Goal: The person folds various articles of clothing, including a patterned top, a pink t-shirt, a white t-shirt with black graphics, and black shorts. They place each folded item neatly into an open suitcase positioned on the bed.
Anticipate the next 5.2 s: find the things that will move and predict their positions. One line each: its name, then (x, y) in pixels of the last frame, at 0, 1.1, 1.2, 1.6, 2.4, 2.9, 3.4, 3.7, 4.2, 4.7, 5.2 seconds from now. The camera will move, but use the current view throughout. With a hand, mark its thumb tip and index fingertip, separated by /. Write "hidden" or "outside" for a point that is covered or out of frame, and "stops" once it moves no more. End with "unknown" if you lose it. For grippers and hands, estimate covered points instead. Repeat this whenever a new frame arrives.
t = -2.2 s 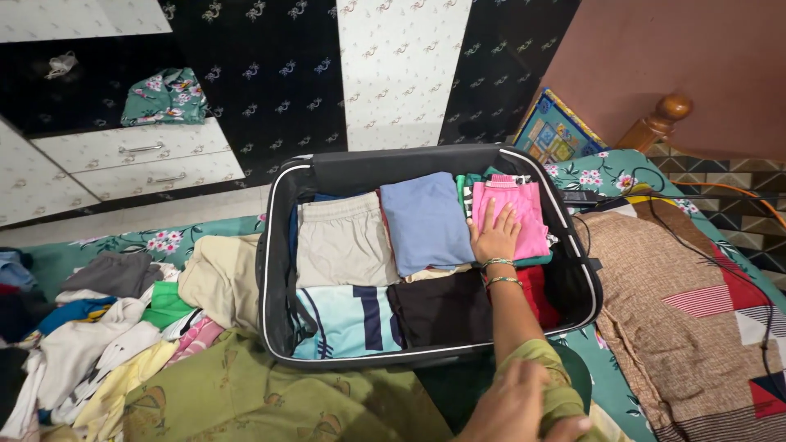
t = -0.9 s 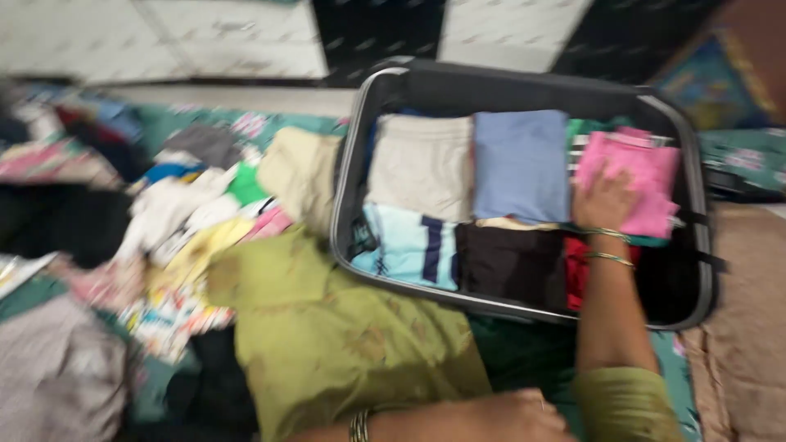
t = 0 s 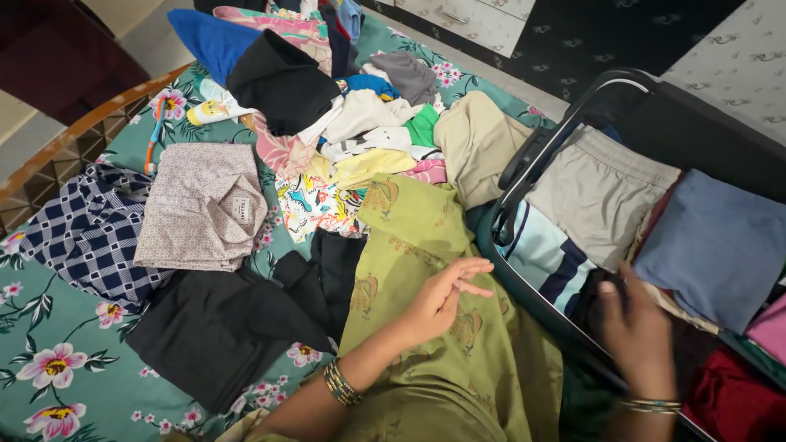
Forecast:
white t-shirt with black graphics: (375, 141) (375, 141) (375, 141) (375, 141) (380, 91) (425, 157) (480, 178) (476, 135) (460, 257) (439, 259) (460, 267)
left hand: (453, 290)/(485, 263) (438, 194)/(428, 182) (438, 195)/(428, 182) (390, 160)/(376, 134) (314, 23)/(332, 26) (525, 202)/(538, 189) (355, 116)/(340, 86) (316, 55)/(285, 8) (369, 256)/(360, 204) (371, 268)/(344, 210) (326, 262)/(288, 219)
right hand: (607, 286)/(624, 266) (517, 283)/(536, 296) (518, 283)/(537, 297) (518, 282)/(537, 297) (520, 282)/(542, 295) (502, 221)/(526, 183) (686, 180)/(683, 174) (753, 149)/(752, 140) (666, 310)/(694, 296) (472, 238)/(465, 214) (605, 307)/(635, 298)

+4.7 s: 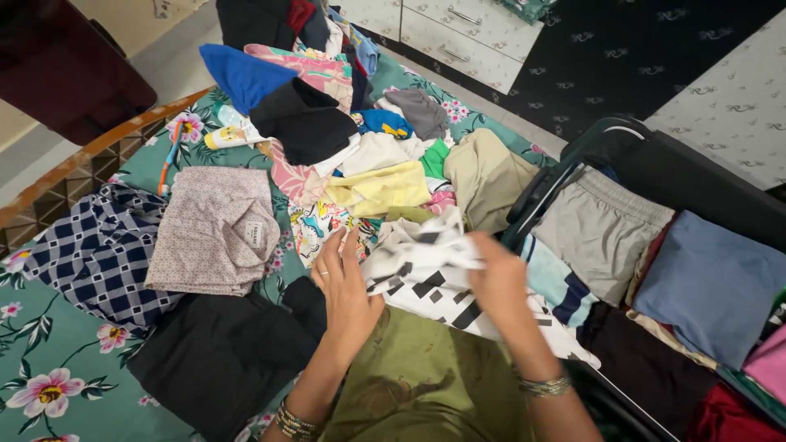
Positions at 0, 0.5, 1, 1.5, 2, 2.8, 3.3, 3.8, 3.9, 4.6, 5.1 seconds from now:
white t-shirt with black graphics: (440, 280) (458, 287) stops
left hand: (376, 289)/(353, 231) (328, 282)/(292, 239) (422, 259)/(432, 235) (369, 234)/(363, 202) (440, 255)/(443, 241) (441, 254)/(438, 250) stops
right hand: (473, 260)/(467, 237) (596, 327)/(623, 319) (527, 271)/(521, 255) (517, 268)/(513, 268) (514, 275)/(513, 275) stops

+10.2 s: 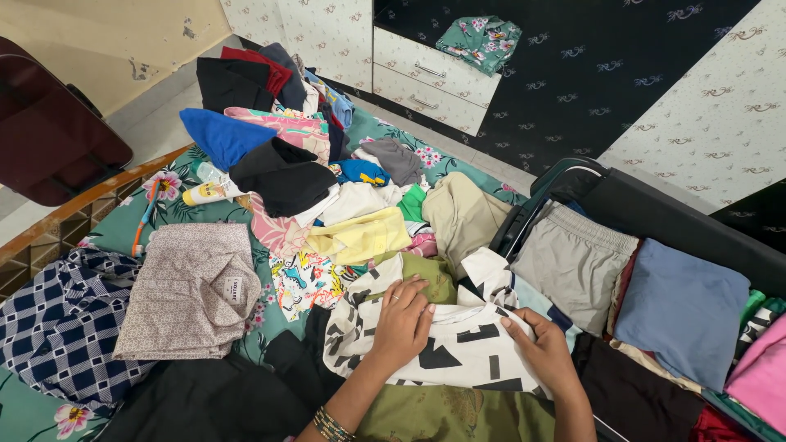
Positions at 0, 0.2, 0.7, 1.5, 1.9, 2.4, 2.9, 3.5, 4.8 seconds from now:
left hand: (431, 306)/(426, 306) (431, 306)/(426, 306) (431, 306)/(427, 305) (431, 306)/(427, 305) (431, 306)/(426, 305) (440, 318)/(423, 309) stops

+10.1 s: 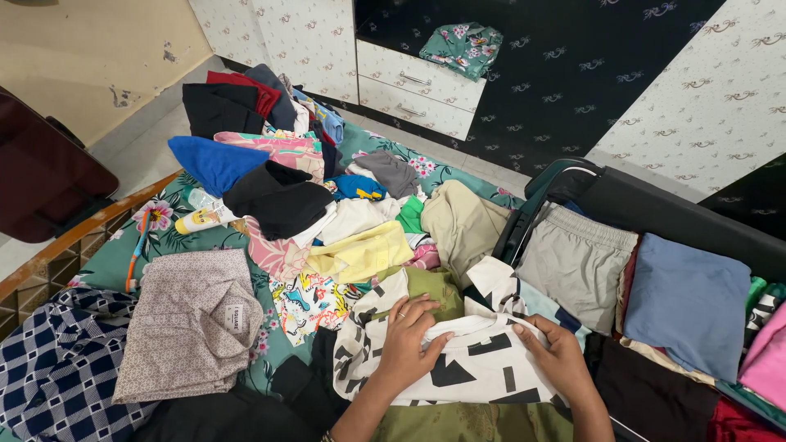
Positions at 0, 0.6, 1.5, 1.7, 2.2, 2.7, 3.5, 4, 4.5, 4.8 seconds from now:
left hand: (449, 335)/(431, 334) (449, 334)/(432, 332) (448, 335)/(431, 333) (448, 335)/(431, 333) (448, 334)/(432, 331) (448, 333)/(433, 331) (235, 314)/(226, 304) (36, 407)/(25, 397) (46, 432)/(16, 412) (46, 436)/(16, 420)

